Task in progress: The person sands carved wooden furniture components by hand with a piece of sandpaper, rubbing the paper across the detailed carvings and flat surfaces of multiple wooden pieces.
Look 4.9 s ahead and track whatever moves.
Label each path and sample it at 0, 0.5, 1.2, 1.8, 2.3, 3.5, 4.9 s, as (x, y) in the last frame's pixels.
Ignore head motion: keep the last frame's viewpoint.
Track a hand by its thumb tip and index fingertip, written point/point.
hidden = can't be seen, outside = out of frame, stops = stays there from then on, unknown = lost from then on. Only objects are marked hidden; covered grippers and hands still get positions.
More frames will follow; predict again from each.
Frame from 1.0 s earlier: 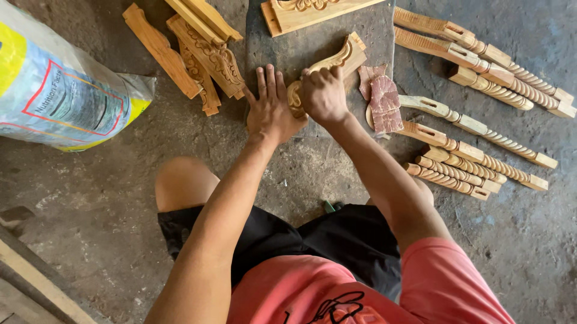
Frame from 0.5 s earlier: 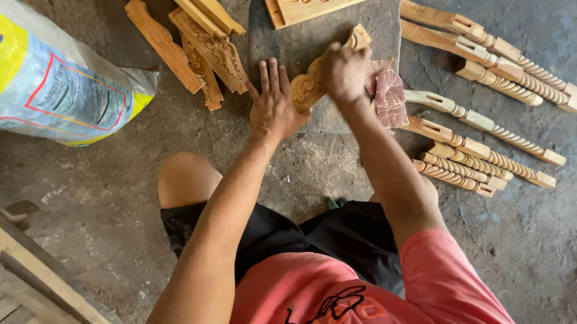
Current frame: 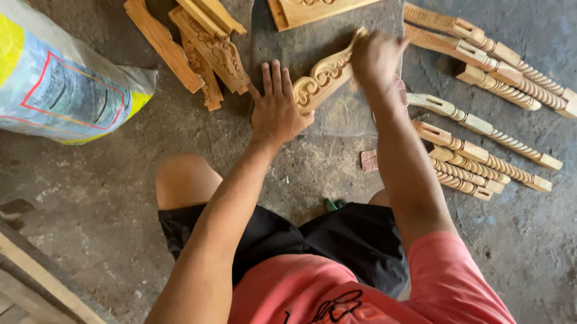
curved carved wooden panel: (328, 72) (330, 63) (331, 73) (328, 77) (349, 168) (316, 75) (318, 80)
small folded sandpaper piece: hidden hidden hidden (335, 159) (371, 225) hidden hidden
left hand: (310, 112)/(282, 66) (310, 107)/(283, 65) (312, 111)/(284, 67) (315, 111)/(289, 57) (332, 211)/(338, 189) (288, 114)/(283, 94) (316, 71)/(316, 60)
right hand: (361, 34)/(363, 47) (363, 40)/(359, 53) (343, 59)/(344, 75) (331, 157)/(329, 147) (365, 236)/(374, 207) (303, 97)/(328, 57) (326, 105)/(331, 71)

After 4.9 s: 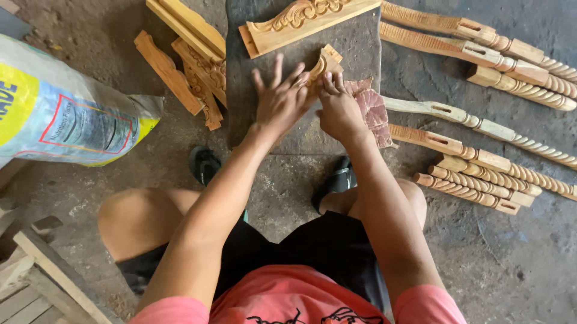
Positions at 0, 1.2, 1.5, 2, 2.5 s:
curved carved wooden panel: (308, 90) (300, 90) (297, 89) (296, 89) (291, 94)
left hand: (303, 83)/(304, 71) (263, 115)/(261, 110) (267, 121)/(263, 108) (268, 124)/(273, 113) (276, 125)/(280, 108)
right hand: (319, 114)/(322, 79) (291, 111)/(318, 67) (288, 121)/(318, 67) (289, 123)/(314, 70) (313, 109)/(310, 76)

